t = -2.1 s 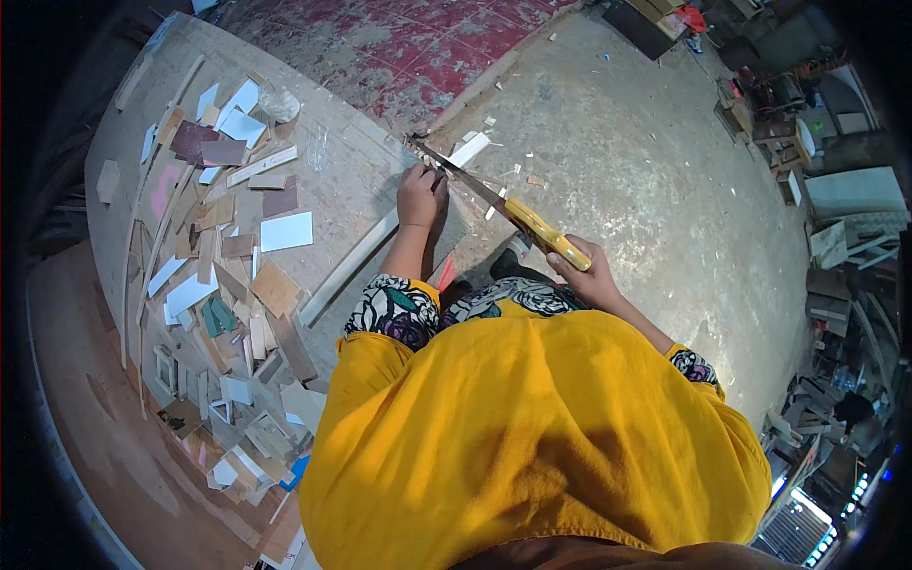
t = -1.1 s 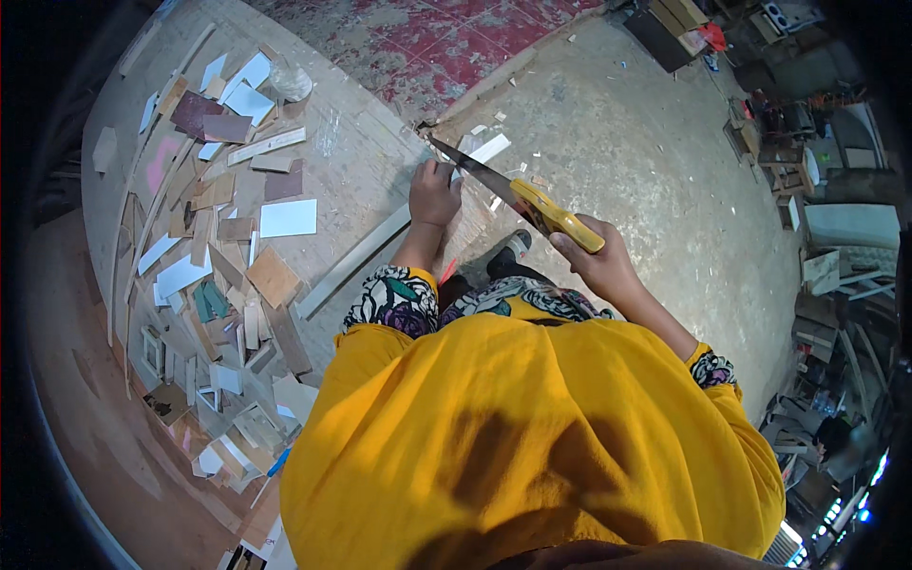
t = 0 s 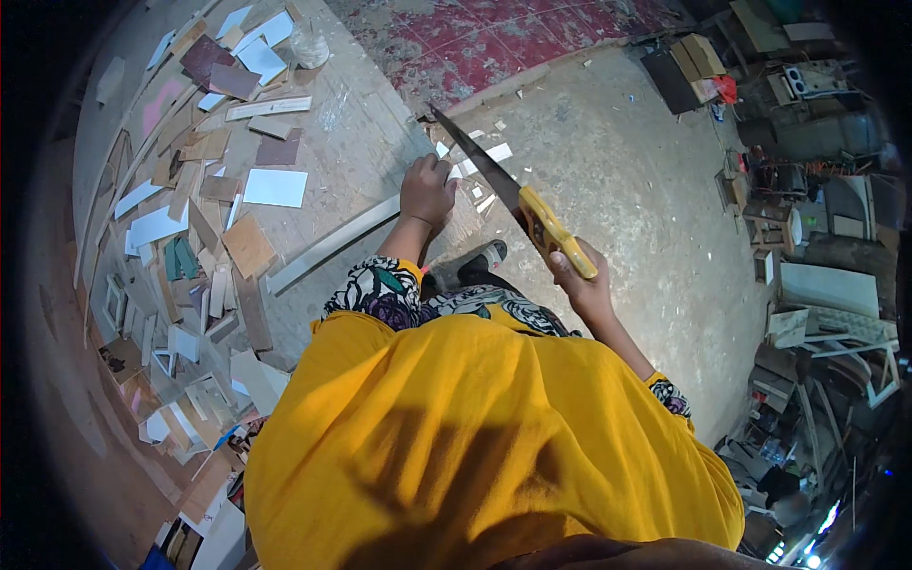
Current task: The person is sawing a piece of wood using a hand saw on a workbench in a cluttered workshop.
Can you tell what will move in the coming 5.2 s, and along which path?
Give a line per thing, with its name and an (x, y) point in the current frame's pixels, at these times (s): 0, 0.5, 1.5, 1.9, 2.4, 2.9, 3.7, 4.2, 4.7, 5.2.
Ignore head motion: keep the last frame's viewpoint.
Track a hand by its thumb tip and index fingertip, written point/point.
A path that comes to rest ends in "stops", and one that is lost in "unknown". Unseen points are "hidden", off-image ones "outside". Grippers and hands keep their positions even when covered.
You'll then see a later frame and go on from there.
hand saw with yellow handle: (519, 199) (503, 211) (506, 209) (512, 214) (507, 214) (507, 209) (525, 220) (522, 215) (501, 192) (536, 224)
right hand: (551, 254)/(552, 257) (530, 265)/(536, 269) (531, 263)/(540, 274) (540, 270)/(543, 275) (535, 270)/(539, 276) (533, 262)/(537, 264) (564, 280)/(567, 278) (562, 275)/(567, 249) (530, 248)/(532, 229) (581, 293)/(581, 271)

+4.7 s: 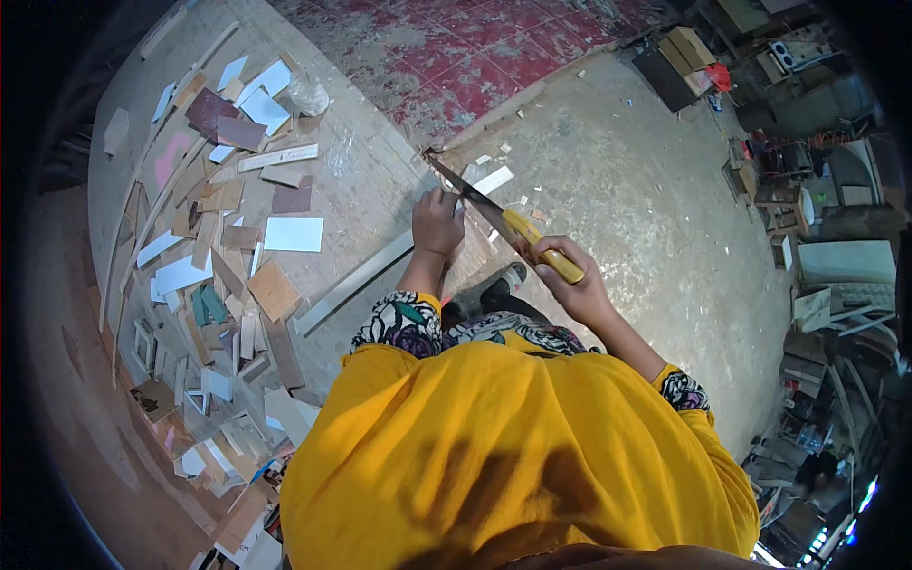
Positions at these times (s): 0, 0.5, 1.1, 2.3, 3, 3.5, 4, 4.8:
hand saw with yellow handle: (506, 222) (541, 250) (536, 233) (531, 241) (505, 224) (522, 226) (491, 203) (499, 199)
right hand: (540, 273)/(539, 255) (591, 311)/(589, 290) (591, 272)/(588, 253) (577, 291)/(575, 272) (537, 261)/(536, 244) (565, 272)/(564, 253) (519, 233)/(517, 211) (534, 225)/(532, 209)

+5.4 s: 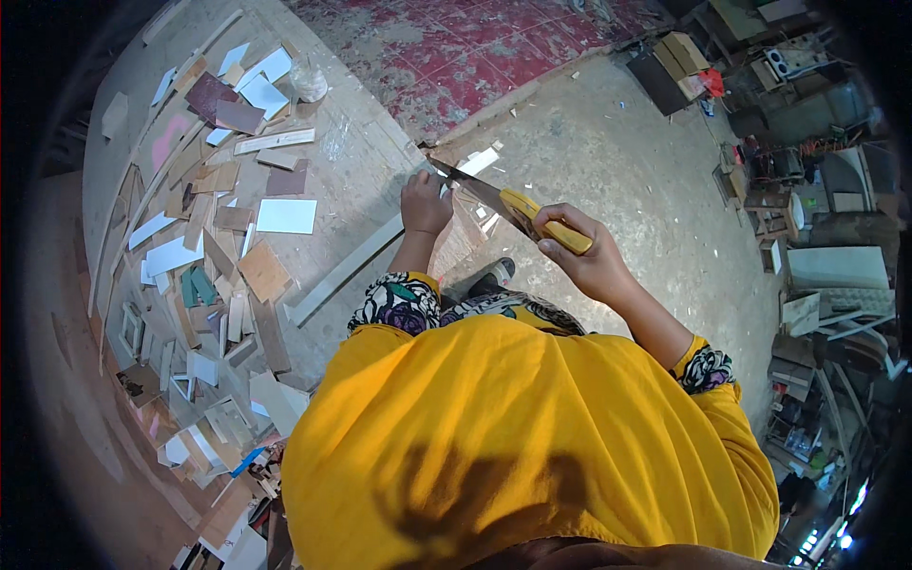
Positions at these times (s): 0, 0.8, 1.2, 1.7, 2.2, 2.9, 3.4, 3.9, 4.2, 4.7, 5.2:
hand saw with yellow handle: (506, 204) (502, 196) (466, 166) (494, 176) (502, 206) (507, 216) (484, 196) (494, 200) (514, 219) (475, 182) (469, 184)
left hand: (450, 193)/(441, 184) (449, 196)/(445, 186) (451, 196)/(448, 188) (445, 190)/(442, 182) (456, 209)/(449, 200) stops
right hand: (541, 245)/(540, 229) (538, 235)/(535, 217) (482, 197)/(482, 181) (517, 205)/(517, 189) (527, 239)/(527, 224) (537, 255)/(535, 237) (503, 235)/(502, 214) (515, 238)/(514, 221) (542, 258)/(539, 241) (485, 207)/(487, 194) (484, 216)/(485, 199)

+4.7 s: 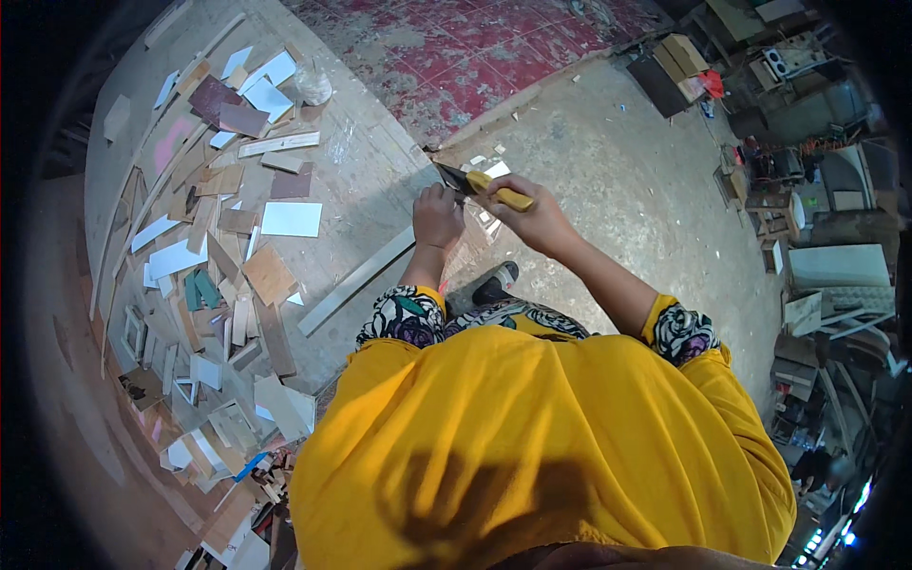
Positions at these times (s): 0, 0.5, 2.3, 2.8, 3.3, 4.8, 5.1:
long pale wood strip: (402, 241) (401, 241) (401, 240) (399, 239) (399, 239) (438, 214) (441, 211)
left hand: (458, 206)/(454, 198) (459, 208)/(454, 200) (460, 205)/(454, 195) (457, 203)/(451, 193) (460, 200)/(454, 192) (494, 199)/(491, 194) (494, 200)/(490, 194)
right hand: (491, 210)/(492, 197) (490, 219)/(490, 202) (489, 221)/(490, 206) (484, 217)/(486, 201) (490, 210)/(492, 197) (507, 247)/(501, 227) (498, 233)/(495, 215)

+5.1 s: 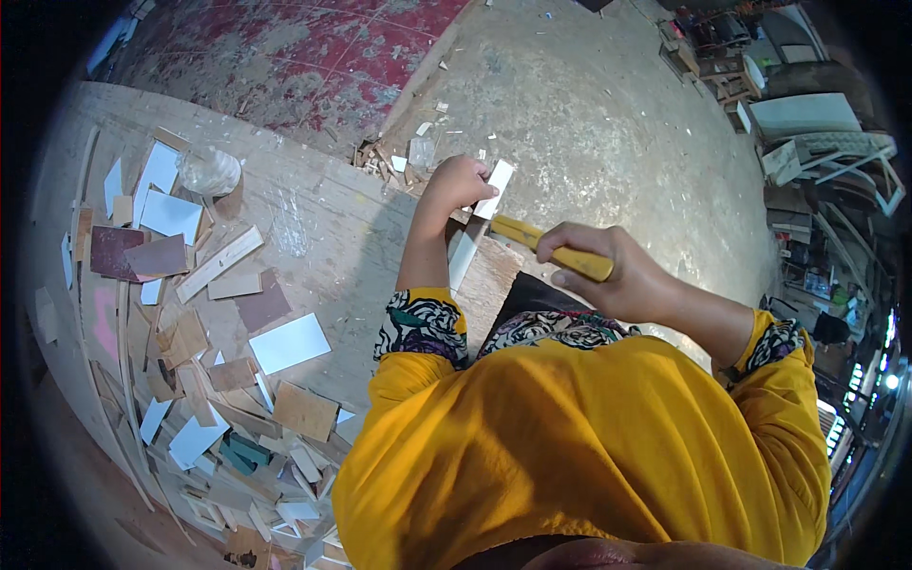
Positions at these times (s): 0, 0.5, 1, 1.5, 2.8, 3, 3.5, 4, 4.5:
hand saw with yellow handle: (516, 232) (545, 263) (535, 249) (547, 264) (513, 241) (525, 252) (550, 255) (550, 250) (535, 244)
left hand: (492, 195)/(482, 186) (491, 190)/(480, 182) (480, 167)/(474, 154) (483, 193)/(506, 172) (475, 202)/(494, 153) (477, 200)/(497, 152) (483, 154)/(469, 126) (484, 159)/(477, 124) (489, 200)/(486, 160)
right hand: (558, 286)/(547, 265) (584, 322)/(580, 307) (577, 304)/(566, 281) (589, 315)/(585, 299) (541, 289)/(531, 267) (567, 309)/(560, 293) (586, 300)/(581, 281) (592, 300)/(585, 280) (571, 291)/(557, 263)

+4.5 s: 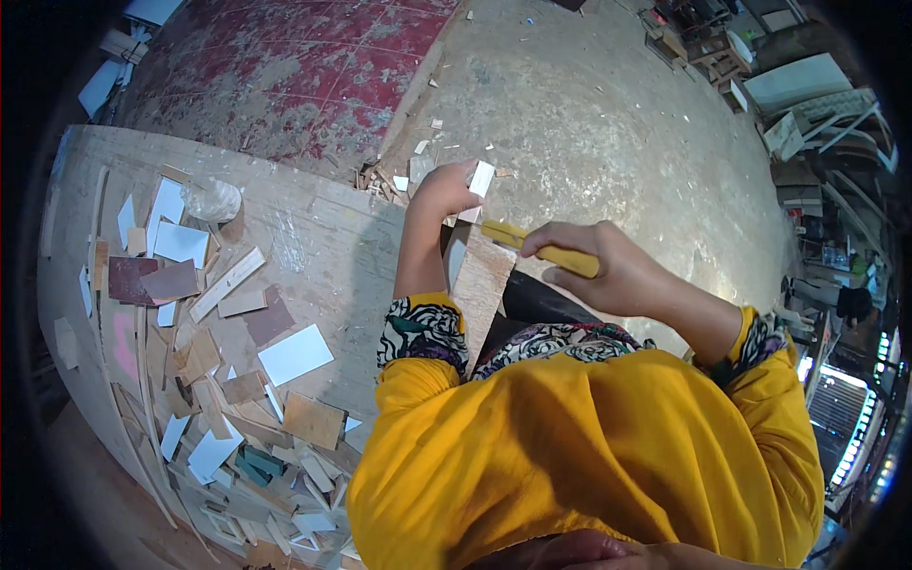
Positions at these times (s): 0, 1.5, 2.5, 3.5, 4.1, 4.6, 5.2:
hand saw with yellow handle: (507, 235) (530, 259) (484, 226) (518, 237) (510, 248) (483, 221) (531, 255)
long pale wood strip: (456, 262) hidden (422, 318) (424, 317) (449, 255) stops
left hand: (477, 206)/(471, 169) (433, 223)/(422, 211) (456, 232)/(442, 223) (441, 226)/(431, 218) (463, 185)/(451, 163) (487, 193)/(478, 174) (479, 191)/(475, 172)
right hand: (551, 278)/(532, 251) (575, 306)/(565, 293) (520, 259)/(509, 244) (556, 273)/(545, 257) (551, 287)/(537, 269) (519, 260)/(502, 240) (581, 303)/(570, 290)

